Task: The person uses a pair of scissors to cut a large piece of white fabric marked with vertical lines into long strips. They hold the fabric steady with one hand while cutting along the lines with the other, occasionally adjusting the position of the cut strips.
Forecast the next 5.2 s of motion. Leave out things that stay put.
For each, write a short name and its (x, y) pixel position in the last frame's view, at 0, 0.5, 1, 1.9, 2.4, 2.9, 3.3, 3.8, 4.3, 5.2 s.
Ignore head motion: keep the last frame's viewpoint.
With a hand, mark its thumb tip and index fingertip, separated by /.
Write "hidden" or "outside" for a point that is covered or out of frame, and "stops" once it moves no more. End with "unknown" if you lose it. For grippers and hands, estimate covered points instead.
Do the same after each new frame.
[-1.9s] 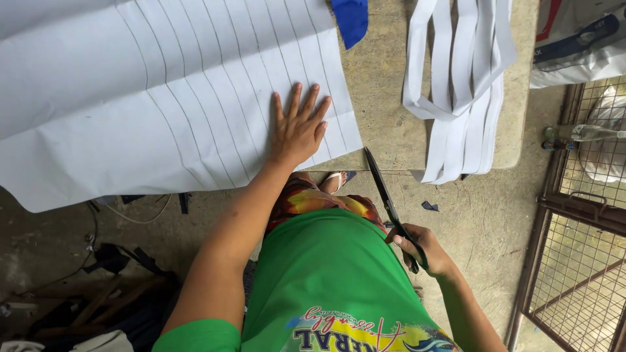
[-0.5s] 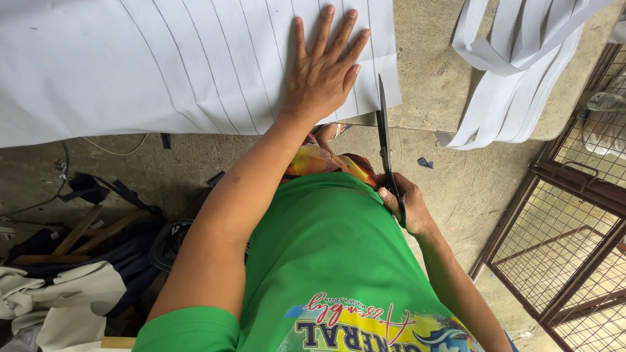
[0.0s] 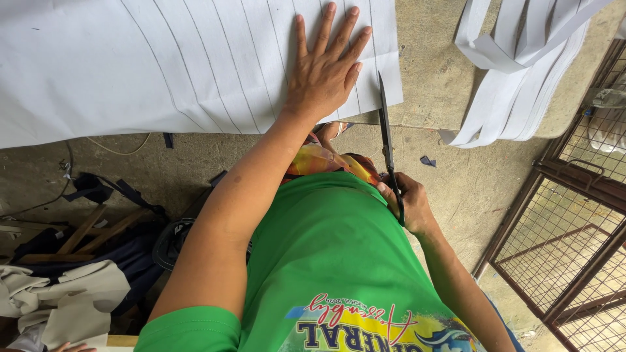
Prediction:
black scissors: (386, 153) (387, 139) (386, 134) (387, 124) (385, 113) (382, 113) (379, 123) (383, 115) (385, 93) (382, 41)
large lined white fabric sheet: (196, 61) (192, 57) (191, 56) (181, 35) (174, 41) (173, 38) (172, 36) (169, 28) (162, 16) outside
left hand: (359, 64)/(370, 28) (361, 72)/(367, 33) (363, 89)/(368, 50) (353, 44)/(357, 0) (353, 59)/(358, 18) (351, 72)/(357, 34) (349, 85)/(354, 53) outside outside (348, 8)/outside
right hand: (378, 186)/(381, 187) (373, 175)/(380, 180) (372, 168)/(379, 176) (372, 160)/(378, 170) (371, 150)/(377, 159) (367, 146)/(373, 158) (365, 153)/(368, 165) (368, 150)/(374, 162) (370, 125)/(379, 142) (365, 76)/(382, 103)

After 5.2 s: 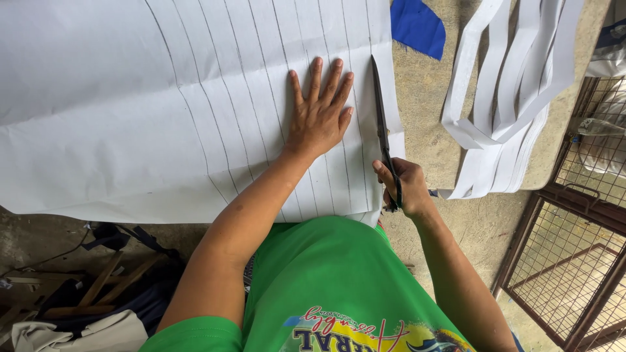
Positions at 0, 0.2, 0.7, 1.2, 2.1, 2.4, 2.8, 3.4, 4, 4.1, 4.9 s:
black scissors: (383, 135) (383, 119) (381, 114) (382, 90) (380, 63) (380, 59) (379, 56) (377, 59) (376, 42) (377, 36) outside
large lined white fabric sheet: (196, 106) (193, 102) (186, 79) (187, 69) (174, 55) (173, 49) (175, 43) stops
left hand: (353, 108)/(353, 73) (352, 107)/(353, 72) (349, 67)/(352, 35) outside stops
right hand: (372, 163)/(387, 182) (373, 150)/(381, 169) (369, 142)/(377, 161) (371, 123)/(382, 144) (368, 96)/(388, 116) (370, 90)/(386, 117) (372, 85)/(381, 117) (369, 87)/(378, 116) (365, 74)/(381, 102) (365, 68)/(381, 97) (357, 24)/(377, 54)

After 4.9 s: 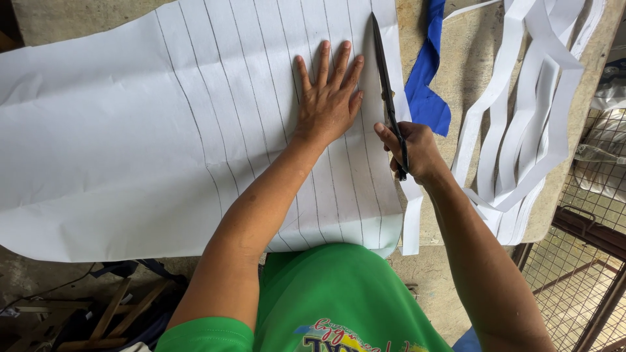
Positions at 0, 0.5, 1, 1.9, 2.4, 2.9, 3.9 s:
black scissors: (387, 96) (384, 71) (381, 53) (381, 34) (385, 29) (383, 39) (384, 23)
large lined white fabric sheet: (205, 137) (199, 135) (197, 136) (195, 136) (195, 134) (194, 135) (201, 121)
left hand: (363, 93)/(363, 55) (363, 92)/(362, 55) (364, 91)/(363, 54) (361, 93)/(362, 57) (361, 91)/(363, 58) (358, 5)/outside outside
right hand: (375, 124)/(392, 148) (369, 99)/(382, 125) (367, 80)/(378, 109) (365, 66)/(378, 90) (371, 59)/(384, 85) (373, 69)/(387, 96) (368, 60)/(395, 82)

